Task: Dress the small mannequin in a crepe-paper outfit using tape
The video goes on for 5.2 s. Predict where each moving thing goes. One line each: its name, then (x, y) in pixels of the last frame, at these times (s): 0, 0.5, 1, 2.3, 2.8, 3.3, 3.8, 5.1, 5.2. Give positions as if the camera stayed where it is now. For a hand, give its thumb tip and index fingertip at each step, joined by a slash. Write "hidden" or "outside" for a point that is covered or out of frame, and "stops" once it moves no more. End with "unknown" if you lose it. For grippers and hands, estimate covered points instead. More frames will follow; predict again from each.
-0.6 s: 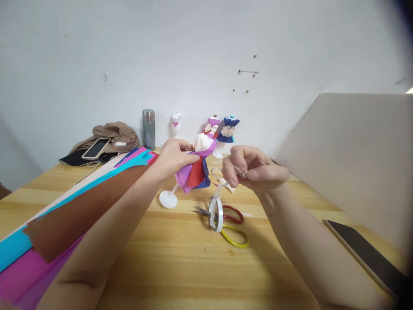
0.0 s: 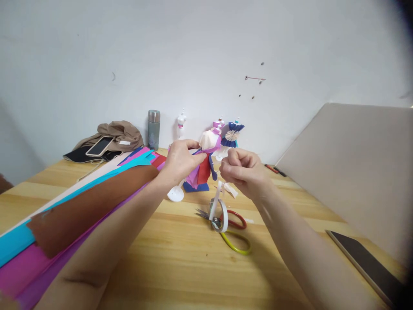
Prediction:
right hand: (221, 168)/(243, 171) (224, 167)/(248, 172) (228, 167)/(248, 170) (222, 156)/(233, 163) (226, 153)/(230, 163) (212, 159)/(230, 162) (211, 157)/(228, 162) (207, 158)/(225, 163) (207, 157)/(225, 163)

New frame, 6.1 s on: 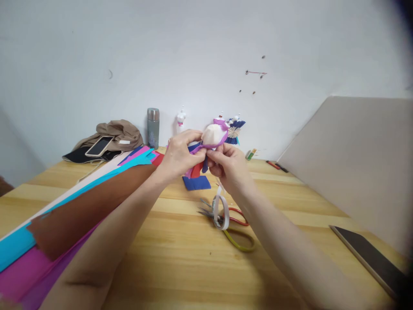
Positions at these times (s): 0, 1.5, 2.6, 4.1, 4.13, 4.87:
small mannequin in multicolored crepe-paper dress: (205, 149) (187, 132) (184, 129) (182, 130) (182, 130) (179, 126)
roll of white double-sided tape: (220, 212) (218, 214) (213, 219) stops
left hand: (200, 149)/(209, 142) (183, 132)/(192, 128) (180, 130)/(187, 123) (178, 131)/(187, 124) (178, 131)/(187, 123) (175, 125)/(180, 118)
right hand: (204, 151)/(220, 159) (209, 156)/(215, 161) (194, 155)/(196, 149) (192, 160)/(197, 158) (193, 159)/(198, 158) (200, 166)/(205, 167)

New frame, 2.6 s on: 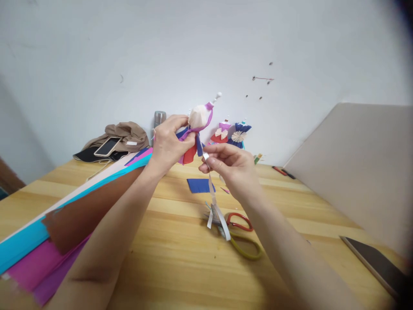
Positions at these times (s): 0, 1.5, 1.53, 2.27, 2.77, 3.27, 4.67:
small mannequin in multicolored crepe-paper dress: (192, 132) (191, 133) (191, 133) (189, 129) (195, 134) (205, 141) (182, 119)
roll of white double-sided tape: (220, 222) (221, 221) (221, 221) (219, 223) (218, 220) (220, 220) (205, 225)
left hand: (189, 133)/(196, 126) (187, 133)/(197, 127) (187, 133)/(196, 127) (184, 128)/(190, 121) (191, 133)/(199, 128) (202, 139)/(209, 137) (170, 119)/(180, 111)
right hand: (202, 158)/(204, 152) (200, 162)/(205, 160) (201, 162)/(206, 160) (208, 168)/(213, 169) (215, 193)/(215, 195) (228, 212)/(228, 213) (207, 304)/(190, 303)

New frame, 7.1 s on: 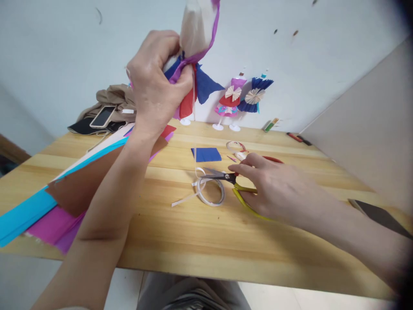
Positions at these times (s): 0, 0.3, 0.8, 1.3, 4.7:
small mannequin in multicolored crepe-paper dress: (188, 65) (195, 67) (191, 61) (193, 68) (175, 65)
scissors with red and yellow handles: (239, 182) (230, 175) (230, 176) (263, 197) (279, 189)
left hand: (177, 68)/(186, 53) (184, 72)/(193, 60) (180, 68)/(190, 53) (181, 73)/(188, 62) (165, 75)/(180, 58)
right hand: (243, 185)/(231, 178) (237, 176)/(233, 175) (236, 178)/(231, 176) (265, 197)/(255, 192) unknown

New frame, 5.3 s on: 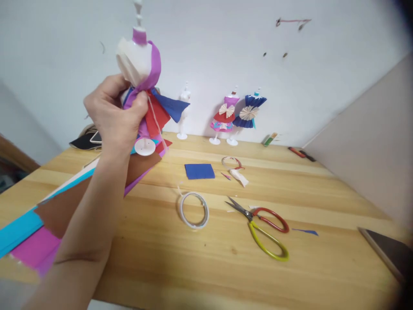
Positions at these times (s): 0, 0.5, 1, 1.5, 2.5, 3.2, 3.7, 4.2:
small mannequin in multicolored crepe-paper dress: (143, 90) (158, 103) (166, 110) (155, 109) (162, 114) (174, 125) (171, 121) (162, 115)
roll of white double-sided tape: (194, 210) (194, 210) (194, 210) (193, 223) (251, 165) (252, 167) (285, 200) (239, 195)
left hand: (143, 100)/(144, 81) (156, 104)/(158, 88) (163, 111)/(168, 99) (152, 108)/(157, 98) (158, 114)/(162, 103) (173, 125)/(177, 115) (168, 119)/(172, 110) (161, 115)/(164, 104)

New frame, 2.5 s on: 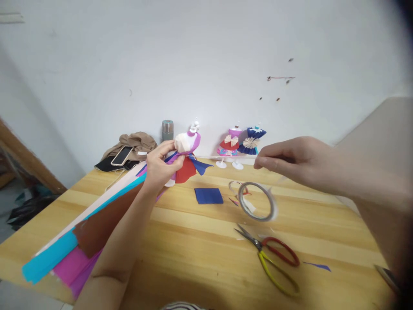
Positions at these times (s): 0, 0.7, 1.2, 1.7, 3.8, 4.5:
small mannequin in multicolored crepe-paper dress: (184, 156) (192, 163) (190, 160) (183, 155) (191, 164) (198, 170)
roll of white double-sided tape: (257, 201) (257, 208) (285, 238) (249, 228) (254, 218) hidden
left hand: (181, 156)/(185, 148) (191, 163)/(194, 155) (188, 159)/(191, 152) (183, 155)/(184, 147) (189, 162)/(196, 157) (198, 171)/(200, 162)
right hand: (251, 162)/(263, 173) (259, 166)/(272, 179) (253, 201)/(264, 207) (233, 196)/(258, 212) (247, 167)/(257, 179) unknown

